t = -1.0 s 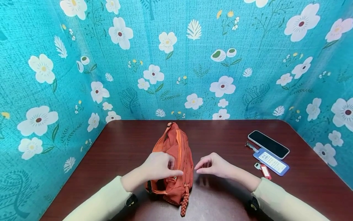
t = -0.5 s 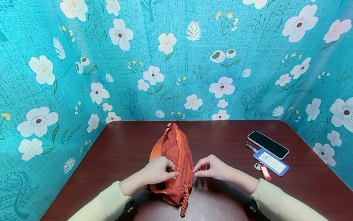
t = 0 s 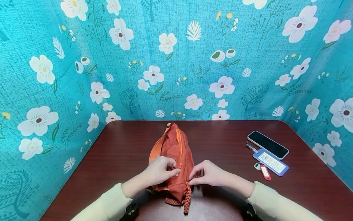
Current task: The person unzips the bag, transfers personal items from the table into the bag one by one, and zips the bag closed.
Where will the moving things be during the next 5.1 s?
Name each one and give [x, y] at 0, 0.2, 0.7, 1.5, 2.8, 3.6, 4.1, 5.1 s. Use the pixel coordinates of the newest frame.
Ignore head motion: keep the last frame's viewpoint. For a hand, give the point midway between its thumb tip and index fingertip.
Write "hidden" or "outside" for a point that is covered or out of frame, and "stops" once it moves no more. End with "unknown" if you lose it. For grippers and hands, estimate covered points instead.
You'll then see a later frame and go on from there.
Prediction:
left hand: [178, 172] [179, 170] [175, 169] [182, 173] [179, 168] [181, 153] [180, 154] [172, 149]
right hand: [192, 183] [191, 185] [194, 178] [187, 170] [191, 143] [191, 139] [194, 133] [201, 152]

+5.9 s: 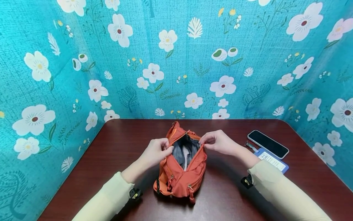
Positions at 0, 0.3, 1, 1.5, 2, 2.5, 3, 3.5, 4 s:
blue ID badge holder: [271, 160] [271, 160] [271, 160] [271, 160] [269, 161] [262, 160] [259, 159] stops
right hand: [204, 146] [204, 145] [246, 143] [268, 157] [278, 163] [267, 161] [262, 158] [260, 160] [259, 156]

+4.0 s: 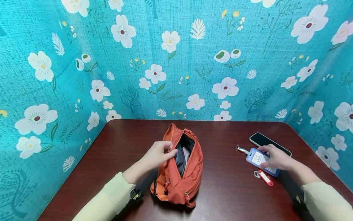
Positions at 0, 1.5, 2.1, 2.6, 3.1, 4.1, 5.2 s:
blue ID badge holder: [261, 160] [228, 144] [209, 150] [199, 151] [190, 154] [193, 158] [189, 157]
left hand: [176, 153] [176, 153] [179, 152] [185, 152] stops
right hand: [261, 159] [228, 135] [208, 138] [199, 136] [193, 139] [196, 147] [214, 145]

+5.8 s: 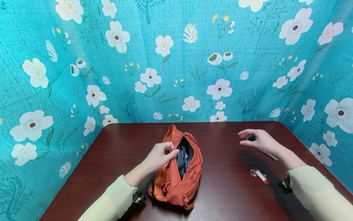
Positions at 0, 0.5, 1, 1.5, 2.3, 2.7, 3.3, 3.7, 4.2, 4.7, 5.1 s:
smartphone in pale case: [266, 148] [264, 146] [263, 146] [261, 147] [260, 146] [261, 148] [245, 143] [231, 142] [212, 146] [197, 153] [189, 153]
right hand: [242, 139] [260, 140] [262, 143] [260, 144] [259, 142] [260, 143] [247, 137] [232, 136] [214, 138] [199, 143] [193, 143]

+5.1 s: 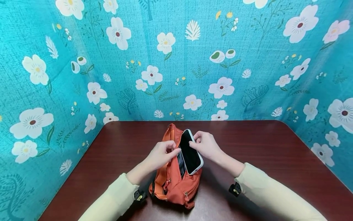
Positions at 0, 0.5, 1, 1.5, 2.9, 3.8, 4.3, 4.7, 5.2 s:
right hand: [195, 142] [193, 142] [193, 144] [192, 148] [192, 151] [249, 159] [262, 170] [262, 174] [263, 175]

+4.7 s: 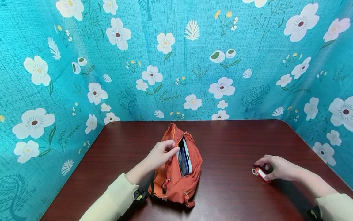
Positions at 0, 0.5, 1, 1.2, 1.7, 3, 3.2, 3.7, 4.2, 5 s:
key with red tag: [261, 173] [259, 173] [255, 172] [256, 174] [252, 170] [210, 148] [203, 145] [189, 150] [181, 154] [181, 159]
right hand: [263, 174] [263, 175] [262, 177] [262, 178] [259, 174] [215, 151] [208, 149] [193, 153] [185, 157] [183, 157]

